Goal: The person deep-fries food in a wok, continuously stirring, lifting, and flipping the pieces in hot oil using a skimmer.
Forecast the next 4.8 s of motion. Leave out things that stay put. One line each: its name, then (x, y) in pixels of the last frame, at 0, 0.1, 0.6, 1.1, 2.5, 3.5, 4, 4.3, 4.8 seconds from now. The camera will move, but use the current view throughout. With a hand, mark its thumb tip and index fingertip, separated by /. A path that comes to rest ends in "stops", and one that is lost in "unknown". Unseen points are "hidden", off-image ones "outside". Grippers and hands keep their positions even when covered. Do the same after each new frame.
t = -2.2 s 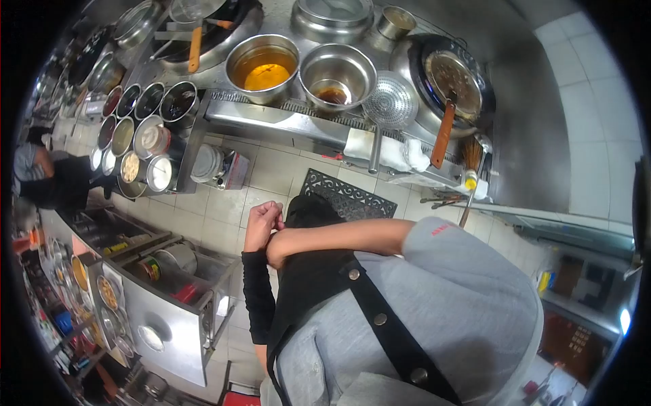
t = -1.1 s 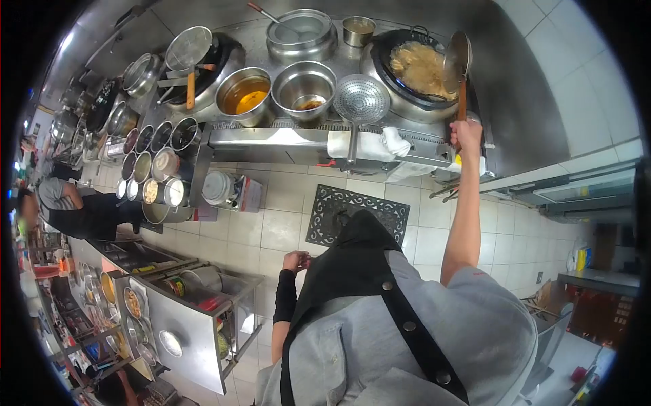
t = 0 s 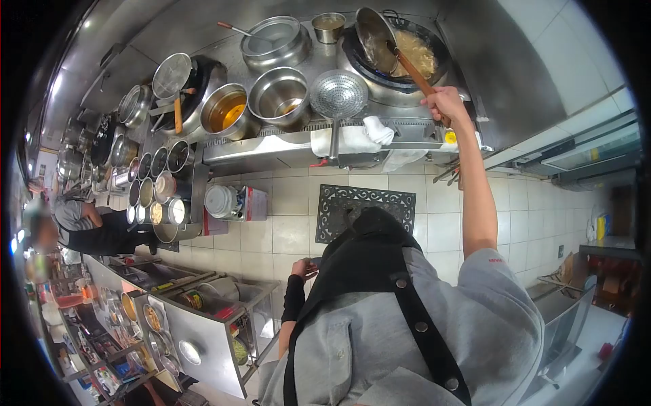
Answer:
mesh skimmer with wooden handle: (392, 51) (395, 50) (414, 53) (390, 52) (429, 43) (444, 47) (446, 34) (455, 38) (428, 50)
left hand: (310, 258)/(311, 263) (314, 252)/(317, 256) (315, 244)/(316, 249) (302, 249)/(304, 252) (292, 251)/(293, 255) (336, 250)/(335, 252) (330, 243)/(328, 245) stops
right hand: (430, 101)/(426, 100) (431, 97)/(429, 97) (448, 101)/(443, 97) (419, 92)/(412, 92) (429, 83)/(427, 88) (461, 101)/(455, 94) (457, 90)/(454, 83) (462, 86)/(460, 84) (449, 96)/(441, 91)

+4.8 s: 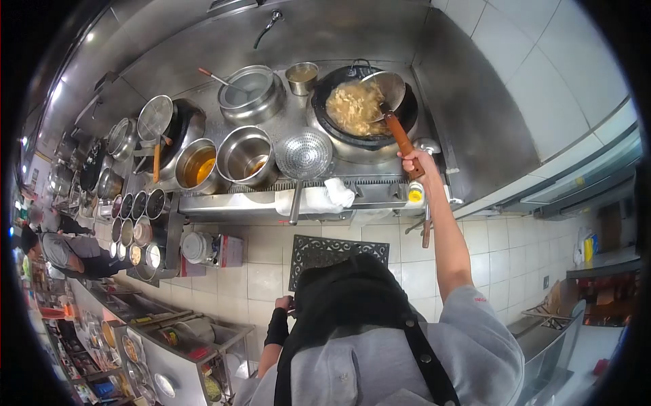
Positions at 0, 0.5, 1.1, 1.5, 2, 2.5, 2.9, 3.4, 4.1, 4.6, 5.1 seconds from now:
mesh skimmer with wooden handle: (387, 110) (394, 94) (407, 96) (296, 95) (295, 111) (350, 110) (393, 99) (396, 107) (384, 109) (402, 85) (407, 115)
left hand: (293, 301)/(294, 299) (299, 299)/(299, 301) (288, 300)/(287, 306) (267, 301)/(268, 303) (248, 305)/(249, 309) (253, 287)/(254, 290) (283, 296)/(283, 294) (298, 295)/(298, 298) (305, 305)/(307, 308) (304, 296)/(305, 299) (307, 295)/(305, 295)
right hand: (408, 158)/(401, 152) (414, 165)/(409, 157) (415, 161)/(413, 153) (315, 156)/(314, 152) (328, 172)/(330, 166) (376, 169)/(378, 165) (398, 164)/(400, 156) (406, 160)/(405, 155) (417, 169)/(410, 162) (423, 148)/(421, 142) (418, 161)/(417, 158)

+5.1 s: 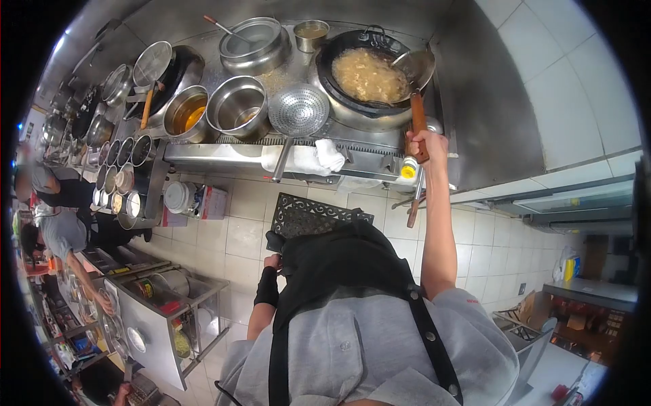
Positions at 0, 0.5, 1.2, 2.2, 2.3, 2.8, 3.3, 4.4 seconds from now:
mesh skimmer with wooden handle: (415, 86) (386, 76) (425, 64) (255, 48) (263, 45) (337, 68) (406, 66) (383, 75)
left hand: (283, 257)/(281, 256) (279, 269)/(278, 269) (273, 260)/(275, 264) (224, 257)/(224, 260) (226, 260)/(226, 264) (232, 237)/(233, 241) (263, 246)/(264, 249) (290, 256)/(291, 258)
right hand: (418, 136)/(417, 133) (413, 131)/(406, 121) (431, 133)/(431, 124) (277, 99)/(280, 89) (283, 115)/(290, 103) (350, 140)/(351, 133) (407, 141)/(409, 132) (407, 142)/(405, 137)

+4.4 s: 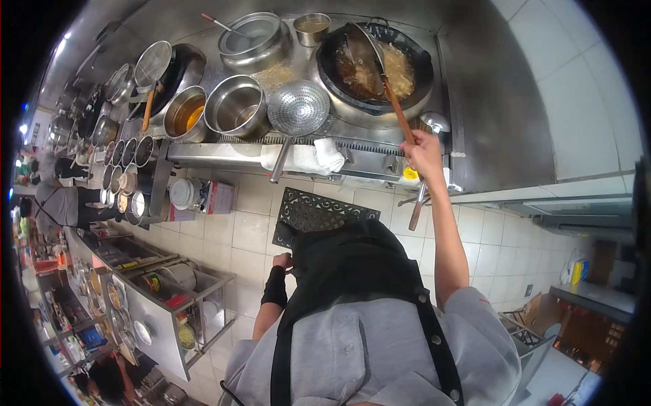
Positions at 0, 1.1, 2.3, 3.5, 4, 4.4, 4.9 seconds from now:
mesh skimmer with wooden handle: (379, 73) (310, 42) (300, 52) (317, 53) (333, 110) (360, 79) (349, 63)
left hand: (290, 254)/(291, 257) (254, 252)/(256, 255) (221, 236)/(228, 238) (193, 253)/(198, 251) (259, 238)/(267, 236) (274, 249)/(276, 240) (277, 252)/(280, 251)
right hand: (405, 146)/(404, 139) (342, 117)/(339, 107) (323, 122)/(330, 106) (343, 120)/(350, 107) (328, 149)/(338, 135) (343, 160)/(353, 146) (340, 161)/(348, 145)

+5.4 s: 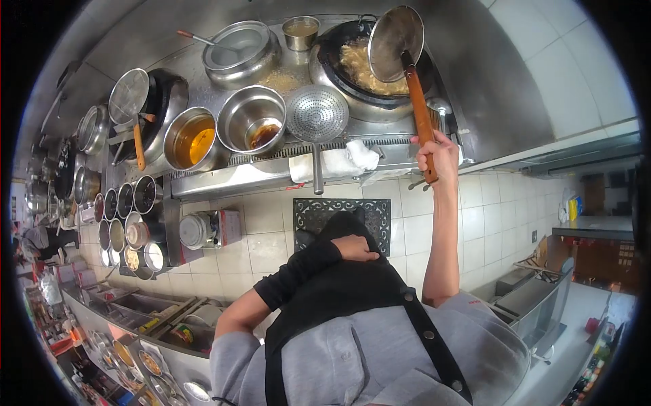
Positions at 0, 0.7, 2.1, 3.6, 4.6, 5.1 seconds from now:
mesh skimmer with wooden handle: (406, 61) (421, 58) (393, 76) (445, 76) (434, 80) (423, 77)
left hand: (378, 256)/(361, 256) (376, 253)/(370, 250) (369, 247)/(362, 250) (431, 224)/(423, 230) (424, 229)/(412, 230) (402, 254)/(395, 254)
right hand: (425, 148)/(421, 133) (426, 127)/(426, 116) (417, 133)/(407, 123) (453, 143)/(445, 130) (449, 144)/(441, 131) (439, 140)/(433, 128)

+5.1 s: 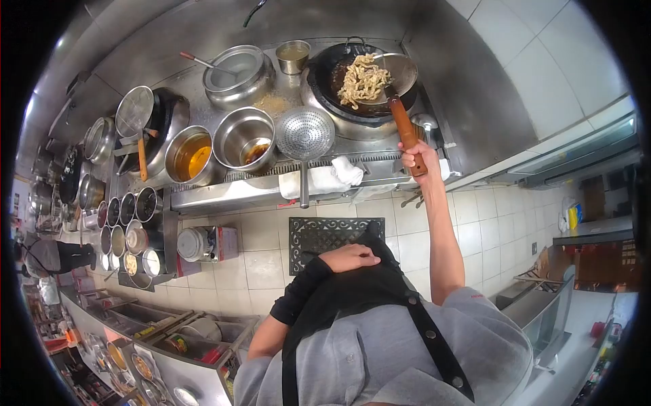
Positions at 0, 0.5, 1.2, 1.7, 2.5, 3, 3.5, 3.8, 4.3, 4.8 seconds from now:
mesh skimmer with wooden handle: (391, 91) (406, 76) (377, 60) (292, 66) (372, 65) (372, 102) (377, 99) stops
left hand: (377, 260)/(372, 262) (405, 243)/(396, 249) (391, 246)/(384, 250) (342, 278)/(339, 278) (349, 284)/(344, 281) (348, 286)/(345, 283) (339, 312)/(335, 304) (326, 344)/(324, 334) (366, 305)/(361, 307) (315, 286)/(319, 287)
right hand: (411, 150)/(406, 140) (427, 133)/(423, 126) (409, 130)/(402, 119) (319, 131)/(320, 122) (387, 118)/(390, 109) (382, 150)/(388, 135) (321, 276)/(326, 272) (335, 325)/(336, 327) (352, 323)/(345, 325) (286, 334)/(282, 327)

